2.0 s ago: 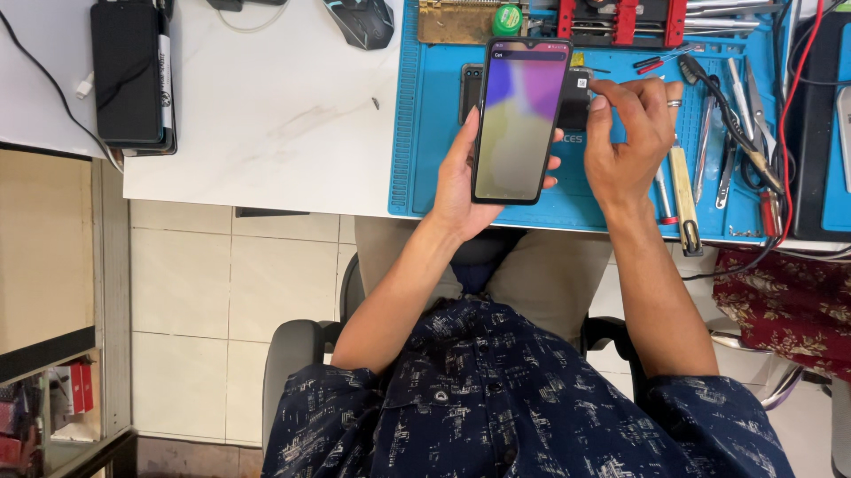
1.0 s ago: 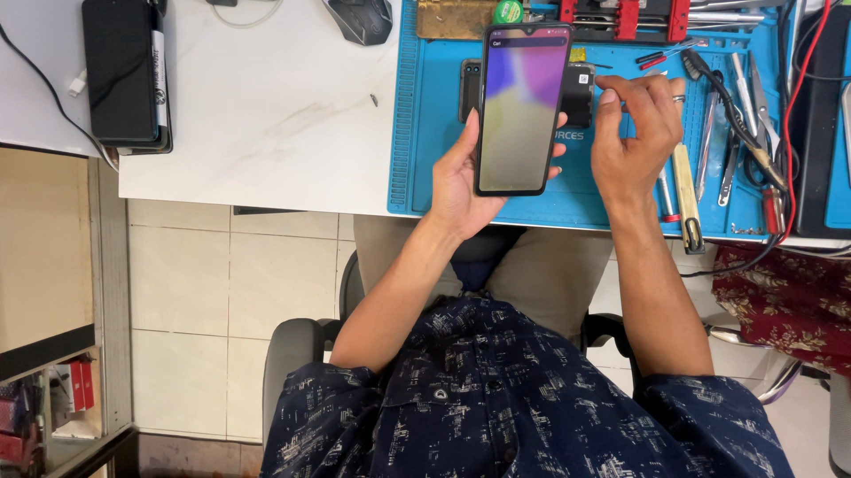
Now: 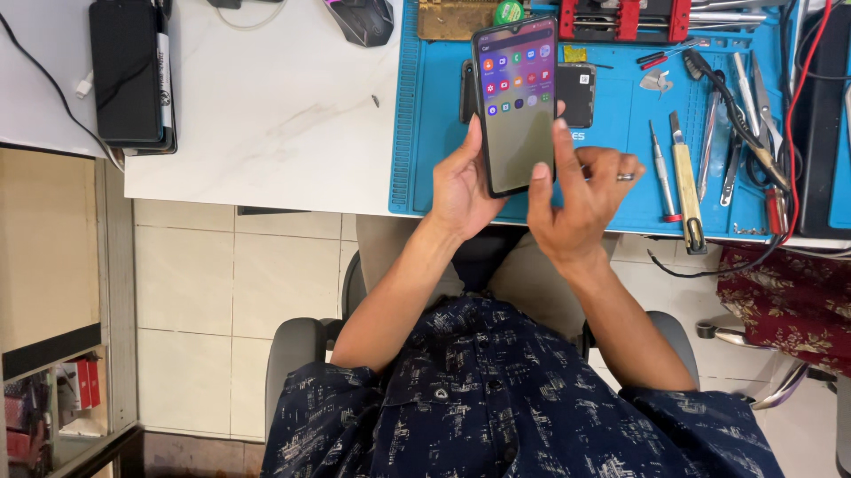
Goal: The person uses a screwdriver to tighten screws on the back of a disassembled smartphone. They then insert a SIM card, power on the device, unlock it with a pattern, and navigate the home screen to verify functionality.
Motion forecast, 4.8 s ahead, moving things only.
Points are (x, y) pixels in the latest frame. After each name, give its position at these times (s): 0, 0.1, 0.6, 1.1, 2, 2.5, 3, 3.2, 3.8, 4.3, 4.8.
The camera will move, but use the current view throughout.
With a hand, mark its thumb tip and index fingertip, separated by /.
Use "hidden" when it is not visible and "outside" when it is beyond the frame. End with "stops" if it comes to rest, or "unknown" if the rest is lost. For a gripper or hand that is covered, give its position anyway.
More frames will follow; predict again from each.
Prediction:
black smartphone: (517, 106) (516, 104) (517, 107) (518, 103) (521, 111) (514, 103) (514, 119) (515, 123) (518, 125) stops
left hand: (480, 111)/(536, 103) (480, 111)/(538, 102) (482, 112)/(540, 102) (485, 127)/(534, 114) (485, 137)/(523, 123) (474, 117)/(529, 107) (468, 115)/(532, 116) (470, 117)/(534, 124) (473, 117)/(534, 128) (476, 118)/(537, 128) (480, 119)/(542, 127)
right hand: (542, 170)/(551, 128) (514, 180)/(523, 141) (517, 195)/(530, 149) (508, 173)/(509, 136) (523, 103)/(524, 57) (506, 170)/(509, 137) (589, 169)/(589, 141) (581, 170)/(579, 149) (580, 170)/(577, 152) stops

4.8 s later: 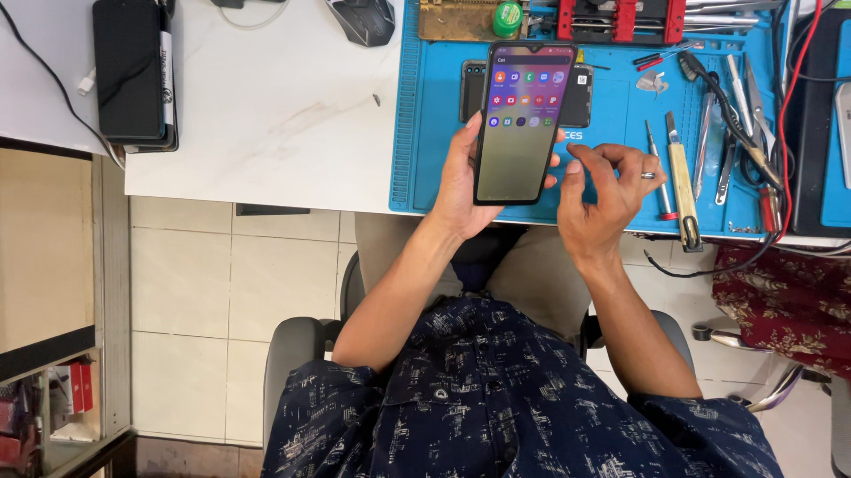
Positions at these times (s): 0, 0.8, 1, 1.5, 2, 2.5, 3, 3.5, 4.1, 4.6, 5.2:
black smartphone: (521, 125) (531, 144) (533, 144) (533, 142) (534, 143) (528, 140) (524, 138) stops
left hand: (480, 120)/(541, 128) (489, 119)/(566, 143) (489, 119)/(567, 145) (492, 119)/(565, 143) (497, 120)/(563, 141) (481, 117)/(555, 143) (456, 116)/(556, 125) (452, 116)/(554, 123) (450, 119)/(548, 122) (456, 119)/(551, 116) (450, 115)/(554, 123)
right hand: (578, 168)/(570, 156) (577, 169)/(569, 162) (577, 169)/(570, 165) (576, 169)/(570, 165) (576, 170)/(571, 166) (581, 173)/(597, 126) (559, 181)/(581, 125) (559, 179)/(585, 120) (567, 176)/(588, 116) (571, 170)/(587, 115) (601, 143)/(597, 113)

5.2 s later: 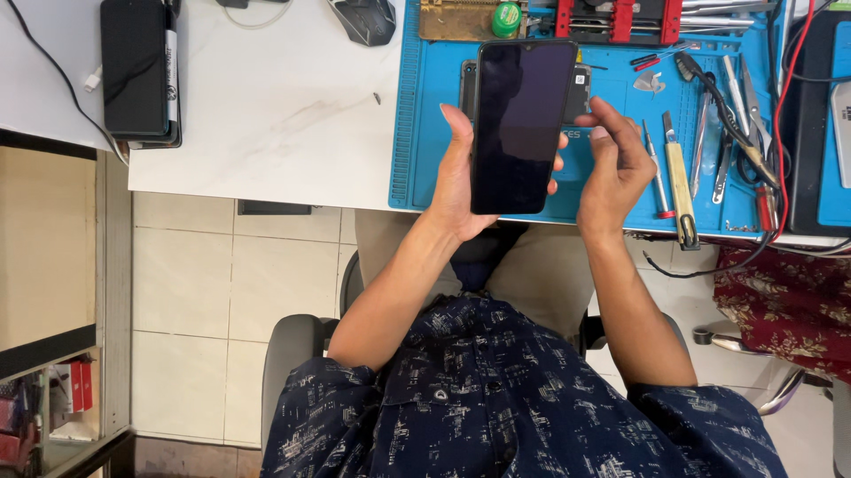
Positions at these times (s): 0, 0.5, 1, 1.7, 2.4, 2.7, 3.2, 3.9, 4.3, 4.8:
right hand: (599, 139)/(595, 109) (596, 138)/(590, 111) (595, 139)/(588, 112) (593, 139)/(585, 114) (533, 199)/(529, 153) (632, 76)/(628, 58) (617, 103)/(610, 73) (600, 134)/(585, 107) (592, 131)/(576, 114) (577, 158)/(575, 109)

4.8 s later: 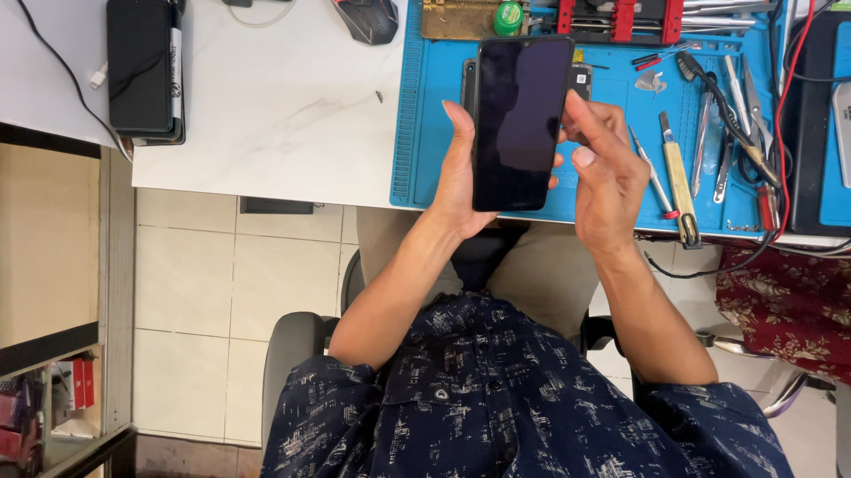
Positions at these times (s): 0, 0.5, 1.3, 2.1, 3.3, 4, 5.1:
left hand: (447, 107)/(549, 113) (447, 104)/(549, 120) (470, 104)/(550, 123) (465, 112)/(552, 125) (459, 105)/(550, 116) (471, 107)/(529, 105) (471, 108)/(536, 104)
right hand: (578, 155)/(577, 106) (601, 131)/(590, 114) (524, 215)/(517, 178) (532, 195)/(523, 159) (591, 182)/(576, 168) (588, 180)/(576, 164) (591, 182)/(587, 153)

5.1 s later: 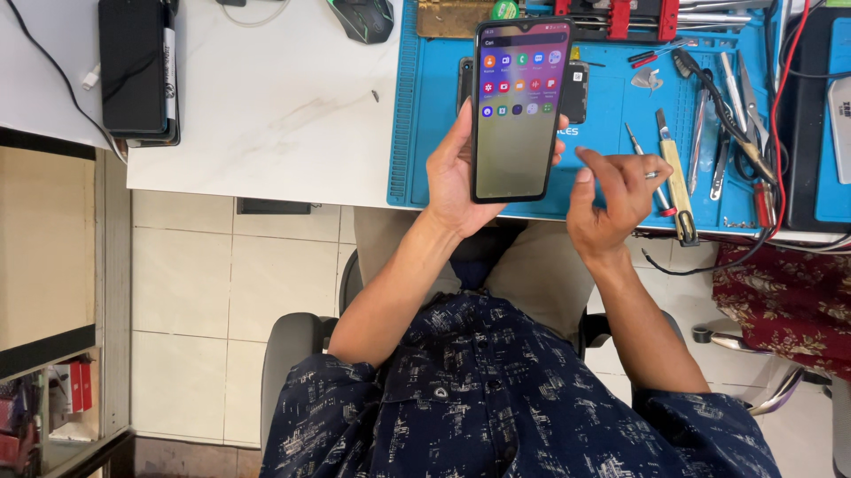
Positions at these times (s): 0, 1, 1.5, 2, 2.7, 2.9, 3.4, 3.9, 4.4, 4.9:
black smartphone: (519, 112) (520, 121) (504, 127) (488, 134) (516, 156) stops
black phone back cover: (523, 92) (523, 92) (523, 92) (523, 92) (523, 92) (523, 92) (523, 92) (523, 88) (550, 146) (543, 161)
left hand: (469, 106)/(534, 102) (470, 125)/(536, 108) (453, 112)/(533, 107) (450, 128)/(520, 107) (546, 259)/(547, 212) (544, 258)/(542, 208) (543, 260)/(545, 213) stops
right hand: (589, 180)/(585, 150) (630, 75)/(630, 38) (580, 179)/(566, 165) (525, 208)/(507, 190) (572, 193)/(553, 174) (571, 189)/(552, 173) (570, 181)/(556, 174) (548, 120)/(542, 60) (577, 126)/(569, 114) (562, 141)/(556, 134)

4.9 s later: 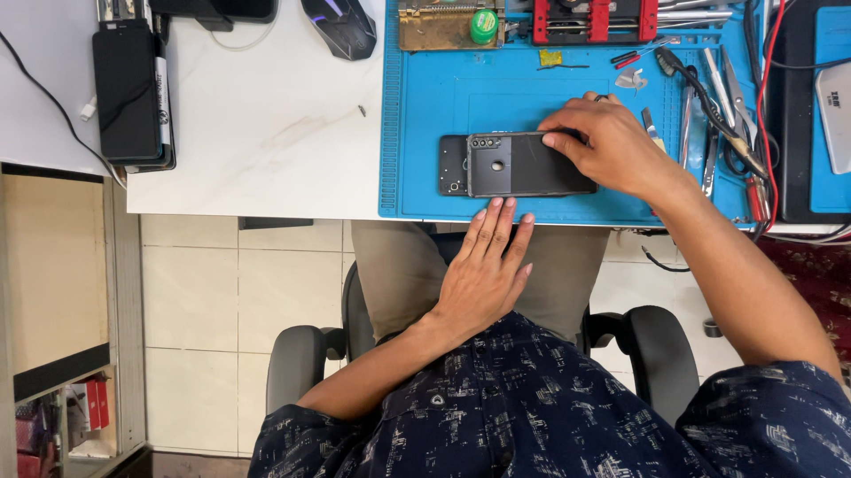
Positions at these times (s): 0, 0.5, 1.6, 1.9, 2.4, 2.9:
yellow utility knife: (664, 173) (664, 173) (664, 173) (664, 173) (708, 139) (720, 133)
black test lead with probe: (711, 112) (711, 112) (745, 96) (791, 92) (813, 104) (753, 118)
silver tweezers: (685, 133) (685, 133) (685, 133) (685, 133) (739, 116) (773, 108)
left hand: (531, 268)/(535, 222) (531, 269)/(532, 224) (533, 269)/(539, 235) (638, 280)/(655, 230) (702, 221)/(732, 175) (702, 221)/(751, 135)
right hand: (549, 145)/(542, 138) (621, 121)/(616, 122) (740, 114)/(755, 115) (788, 111)/(785, 118) (808, 125)/(815, 117) (716, 172)/(740, 142)

